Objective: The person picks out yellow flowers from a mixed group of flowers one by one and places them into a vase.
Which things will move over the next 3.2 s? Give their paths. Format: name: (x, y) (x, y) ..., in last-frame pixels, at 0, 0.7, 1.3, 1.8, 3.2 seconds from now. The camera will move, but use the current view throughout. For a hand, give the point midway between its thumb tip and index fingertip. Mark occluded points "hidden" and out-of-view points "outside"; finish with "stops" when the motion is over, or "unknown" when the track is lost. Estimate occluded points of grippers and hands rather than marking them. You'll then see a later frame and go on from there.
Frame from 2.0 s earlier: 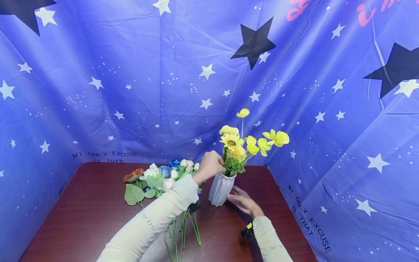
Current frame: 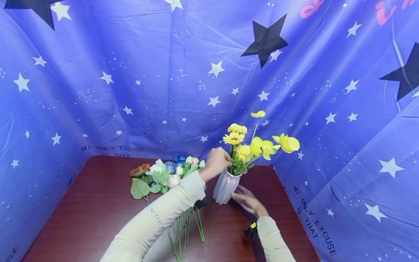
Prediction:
left hand: (238, 163) (234, 167) (232, 168) (232, 169) (188, 141)
right hand: (239, 191) (239, 190) (240, 190) (239, 191) (346, 156)

